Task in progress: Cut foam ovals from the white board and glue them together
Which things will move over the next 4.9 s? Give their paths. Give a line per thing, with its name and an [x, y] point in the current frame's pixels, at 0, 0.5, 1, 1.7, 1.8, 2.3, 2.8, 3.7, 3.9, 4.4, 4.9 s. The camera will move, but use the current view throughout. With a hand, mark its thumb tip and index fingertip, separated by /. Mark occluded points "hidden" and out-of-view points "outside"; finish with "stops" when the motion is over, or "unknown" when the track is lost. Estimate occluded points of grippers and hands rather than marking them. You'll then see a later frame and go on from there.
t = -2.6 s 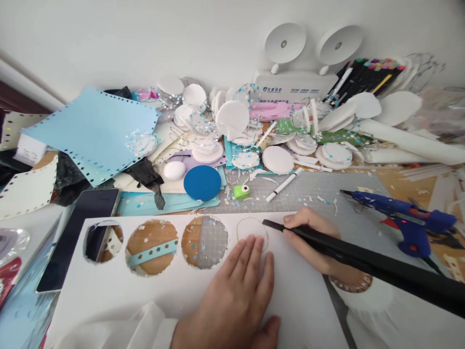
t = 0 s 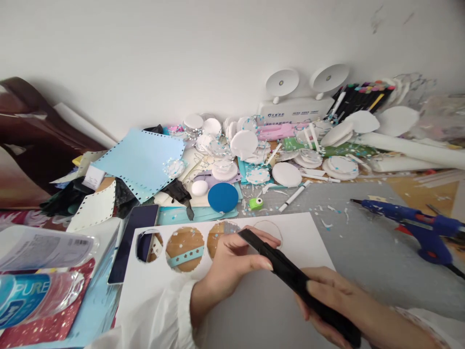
black utility knife: [298, 282] [301, 284] [315, 240] [324, 212] [320, 212] [325, 209] [324, 214] [336, 217] [337, 222] [344, 226] [356, 241]
left hand: [277, 263]/[275, 247] [276, 258]/[275, 245] [271, 247]/[269, 234] [300, 329]/[298, 267] [299, 333]/[300, 268] [303, 329]/[298, 266] [304, 334]/[298, 268] [303, 329]/[299, 268] [303, 330]/[300, 267] [302, 337]/[302, 270] [300, 327]/[299, 269]
right hand: [305, 281]/[304, 316] [307, 289]/[283, 295] [316, 249]/[287, 241] [296, 205]/[295, 205] [292, 206]/[291, 208] [283, 207]/[295, 220] [281, 216]/[287, 222] [287, 212]/[299, 227] [286, 216]/[298, 229] [288, 217]/[308, 233] [294, 225]/[293, 221]

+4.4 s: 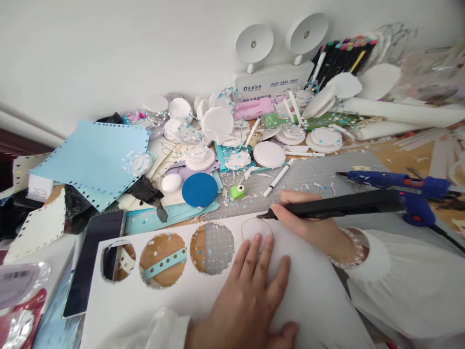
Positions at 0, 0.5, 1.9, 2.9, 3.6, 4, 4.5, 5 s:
black utility knife: [333, 207] [347, 223] [358, 257] [360, 257] [360, 266] [361, 273] [362, 249] [360, 254]
left hand: [296, 333]/[291, 260] [293, 323]/[288, 260] [294, 325]/[289, 261] [288, 310]/[285, 253] [290, 311]/[285, 253] [290, 308]/[286, 250] [289, 311]/[286, 254] [275, 306]/[283, 253]
right hand: [272, 205]/[294, 220] [279, 213]/[277, 208] [282, 229]/[278, 232] [282, 224]/[281, 227] [282, 228]/[283, 234] [282, 235]/[290, 244] [288, 227]/[295, 237] [288, 232]/[295, 241]

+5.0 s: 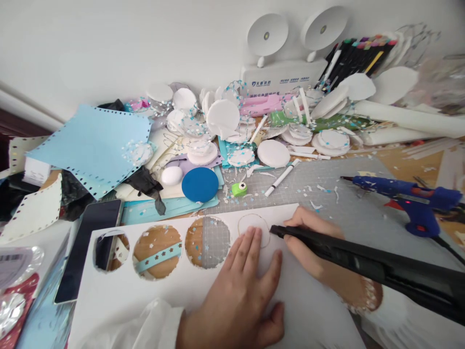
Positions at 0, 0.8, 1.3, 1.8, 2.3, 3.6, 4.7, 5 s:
black utility knife: [363, 261] [366, 254] [360, 219] [347, 207] [309, 179] [369, 276] [358, 289] [363, 275]
left hand: [269, 306]/[281, 253] [269, 304]/[280, 253] [271, 305]/[282, 254] [280, 310]/[282, 254] stops
right hand: [288, 233]/[295, 243] [284, 231]/[293, 239] [289, 222]/[294, 230] [287, 219]/[291, 224] [275, 209]/[278, 211] [289, 243]/[294, 241] [279, 249]/[296, 255] [287, 244]/[304, 256]

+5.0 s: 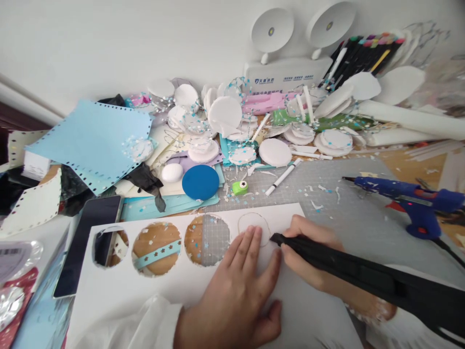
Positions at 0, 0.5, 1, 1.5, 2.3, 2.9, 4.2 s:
black utility knife: [363, 275] [356, 295] [362, 275] [362, 260] [350, 272] [342, 291] [322, 235]
left hand: [278, 309]/[280, 251] [280, 310]/[280, 253] [280, 309]/[280, 251] [280, 308]/[279, 251] [281, 321]/[280, 298] [279, 320]/[279, 297] [280, 326]/[276, 298]
right hand: [287, 243]/[303, 255] [279, 252]/[297, 259] [281, 249]/[298, 256] [286, 247]/[298, 252] [280, 243]/[272, 234] [275, 264]/[262, 264] [251, 222]/[259, 228]

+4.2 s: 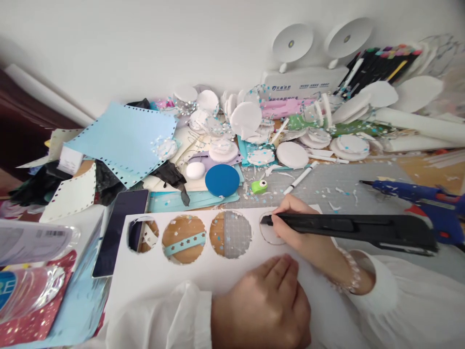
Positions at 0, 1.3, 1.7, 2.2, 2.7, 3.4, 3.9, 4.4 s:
black utility knife: [347, 228] [346, 276] [358, 248] [358, 211] [331, 187] [338, 199] [338, 185] hidden
left hand: [306, 312]/[300, 288] [305, 308]/[300, 293] [304, 309]/[301, 289] [308, 311]/[298, 256] [311, 320]/[302, 261] stops
right hand: [274, 216]/[282, 222] [268, 235]/[278, 242] [276, 229]/[285, 235] [288, 206]/[283, 199] [280, 205]/[284, 194] [279, 215]/[285, 199] [284, 204]/[294, 194] unknown

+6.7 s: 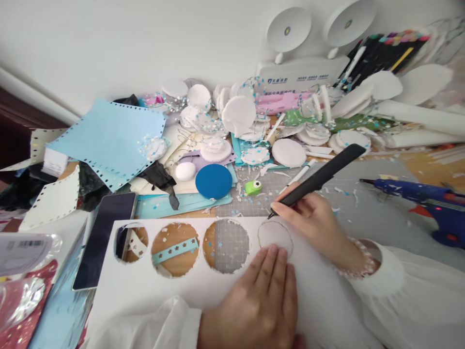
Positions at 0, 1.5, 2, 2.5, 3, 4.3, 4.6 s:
black utility knife: [318, 179] [333, 178] [360, 190] [357, 206] [365, 218] [373, 219] [375, 216]
left hand: [302, 330]/[296, 269] [303, 330]/[296, 269] [297, 316]/[298, 270] [298, 317]/[300, 268] stops
right hand: [271, 202]/[283, 206] [278, 200]/[292, 209] [300, 194]/[311, 206] [288, 206]/[314, 223] [288, 209]/[314, 225] [293, 215]/[312, 224] [295, 208]/[321, 223]

